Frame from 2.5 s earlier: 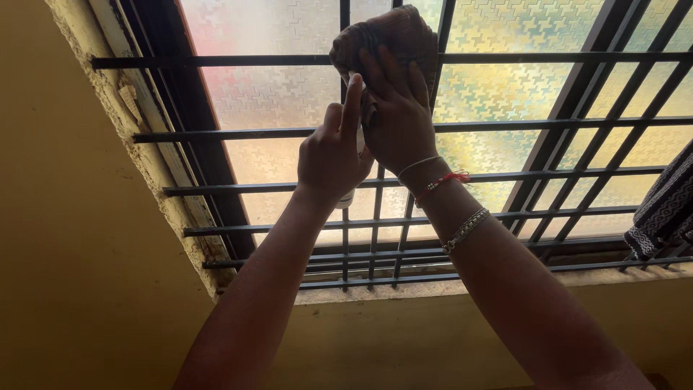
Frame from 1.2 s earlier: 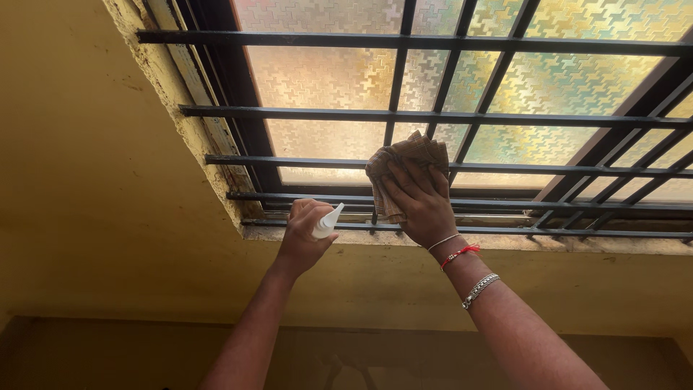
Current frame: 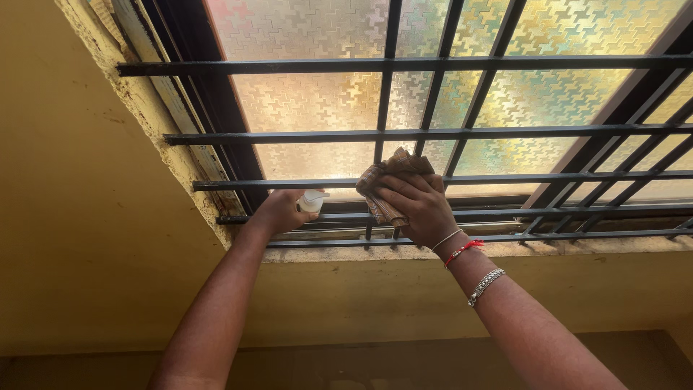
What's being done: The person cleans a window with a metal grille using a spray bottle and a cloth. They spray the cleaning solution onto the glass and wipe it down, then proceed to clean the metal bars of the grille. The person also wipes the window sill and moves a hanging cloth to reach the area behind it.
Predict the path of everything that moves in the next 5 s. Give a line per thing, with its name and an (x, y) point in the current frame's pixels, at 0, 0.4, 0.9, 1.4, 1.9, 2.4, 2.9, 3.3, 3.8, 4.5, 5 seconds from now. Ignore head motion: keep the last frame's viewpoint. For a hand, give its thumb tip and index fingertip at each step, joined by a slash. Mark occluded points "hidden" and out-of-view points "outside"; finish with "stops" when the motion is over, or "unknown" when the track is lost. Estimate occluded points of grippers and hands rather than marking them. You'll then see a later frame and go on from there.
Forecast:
white pump bottle: (310, 205) (326, 204) (327, 209) stops
brown checked cloth: (397, 186) (397, 184) (397, 187) (392, 223) (400, 252) (402, 254) (380, 252) (397, 254) (374, 273) (389, 243) (393, 264)
left hand: (317, 218)/(316, 194) (333, 205)/(331, 179) (340, 214)/(319, 204) (362, 239)/(347, 218) (405, 253)/(394, 232) (390, 263)/(389, 252) (392, 251)/(390, 247) (344, 239)/(355, 239) (388, 252)/(395, 245) (371, 236)/(374, 221) (373, 248)/(380, 246)
right hand: (380, 211)/(375, 191) (381, 203)/(378, 190) (382, 207)/(378, 192) (411, 213)/(396, 205) (411, 248)/(392, 247) (415, 251)/(397, 244) (384, 270)/(379, 231) (448, 227)/(418, 218) (402, 267)/(390, 243) (409, 246)/(400, 237) (424, 238)/(422, 243)

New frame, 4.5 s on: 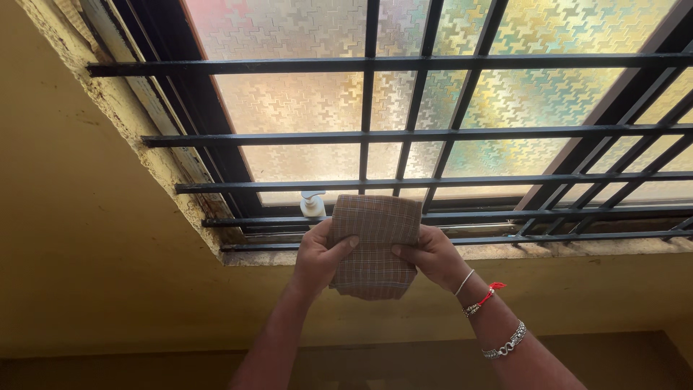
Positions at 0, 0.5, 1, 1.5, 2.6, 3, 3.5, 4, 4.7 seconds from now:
brown checked cloth: (375, 246) (377, 268) (375, 262) (377, 272) (398, 262) (407, 256) (389, 255) (392, 261) (369, 260)
left hand: (355, 240)/(360, 224) (356, 252)/(364, 249) (361, 247)/(358, 223) (355, 248)/(353, 237) (363, 240)/(358, 249) (343, 247)/(342, 248) (363, 254)/(374, 244) (362, 256)/(366, 250) (352, 231)/(370, 231)
right hand: (395, 249)/(387, 240) (410, 241)/(408, 246) (398, 259)/(383, 241) (405, 255)/(397, 249) (413, 255)/(408, 239) (424, 242)/(423, 231) (427, 259)/(422, 245) (413, 270)/(406, 245) (415, 274)/(411, 228)

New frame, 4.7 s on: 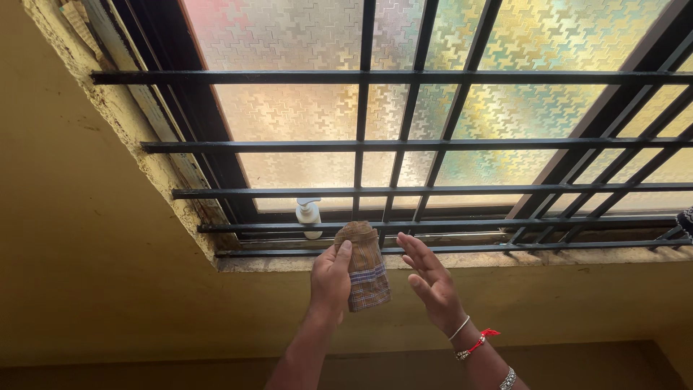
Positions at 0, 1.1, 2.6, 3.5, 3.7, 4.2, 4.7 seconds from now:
brown checked cloth: (364, 265) (376, 265) outside outside outside outside (585, 66)
left hand: (347, 237)/(365, 237) (337, 274)/(354, 229) outside (248, 5)/outside (251, 5)/(178, 1) outside (272, 29)/outside
right hand: (409, 279)/(405, 235) (412, 290)/(381, 263) outside outside (560, 1)/outside outside (582, 56)/(611, 26)

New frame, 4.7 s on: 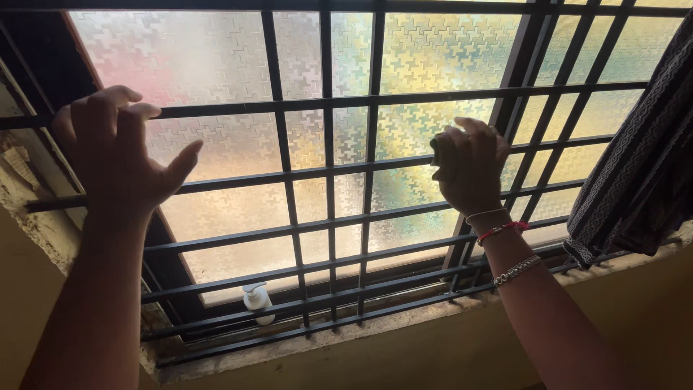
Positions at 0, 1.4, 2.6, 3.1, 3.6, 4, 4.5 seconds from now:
brown checked cloth: (446, 155) (388, 222) (400, 256) (393, 255) (431, 247) (398, 267) (429, 279)
left hand: (200, 156)/(148, 132) (213, 232)/(186, 250) (215, 249)/(199, 247) (215, 291)/(197, 293) (217, 280)/(196, 295) (217, 280)/(197, 298) (204, 278)/(194, 295)
right hand: (443, 148)/(453, 129) (387, 227)/(388, 204) (406, 257)/(404, 241) (387, 262)/(379, 244) (424, 257)/(428, 248) (380, 278)/(378, 259) (418, 292)/(414, 267)

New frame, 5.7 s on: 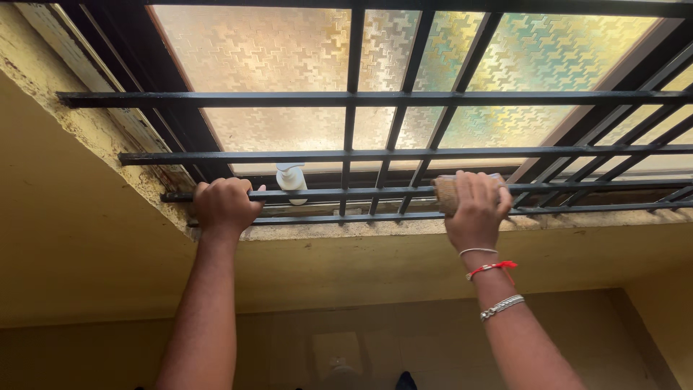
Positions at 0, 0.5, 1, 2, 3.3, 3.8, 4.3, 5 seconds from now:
brown checked cloth: (460, 194) (504, 185) (499, 189) (425, 215) (444, 216) (489, 217) (422, 224) (295, 233)
left hand: (260, 195)/(247, 196) (252, 177)/(246, 196) (252, 180)/(242, 196) (254, 181)/(246, 192) (287, 244)/(272, 214) (304, 253)/(279, 208) (265, 253)/(243, 214) (224, 269)/(212, 220)
right hand: (455, 203)/(459, 173) (495, 194)/(500, 179) (501, 194)/(502, 189) (434, 218)/(434, 212) (440, 216)/(445, 201) (480, 230)/(489, 203) (415, 235)/(416, 213) (286, 250)/(287, 222)

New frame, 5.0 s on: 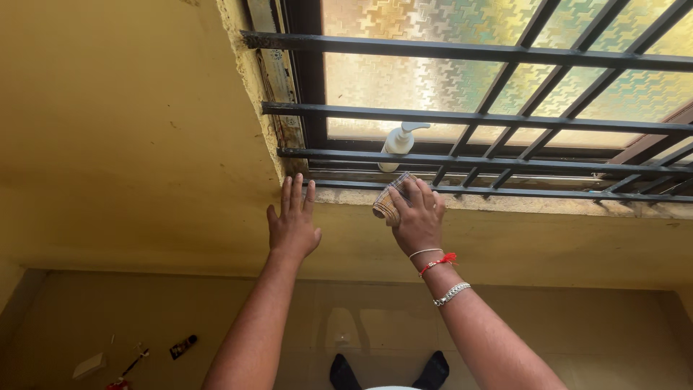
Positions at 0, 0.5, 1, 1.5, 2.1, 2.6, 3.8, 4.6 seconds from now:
brown checked cloth: (395, 199) (386, 206) (453, 212) (565, 208) (626, 218) (606, 214) (521, 198) (574, 210)
left hand: (317, 230)/(310, 181) (320, 226)/(310, 180) (328, 222)/(312, 178) (387, 216)/(378, 179) (392, 213)/(387, 180) (397, 212)/(384, 179) (392, 216)/(385, 178) (389, 219)/(393, 177)
right hand: (385, 216)/(388, 188) (383, 219)/(379, 193) (454, 220)/(457, 197) (564, 217)/(571, 195) (620, 225)/(624, 208) (607, 225)/(612, 204) (515, 213)/(519, 186) (558, 223)/(575, 196)

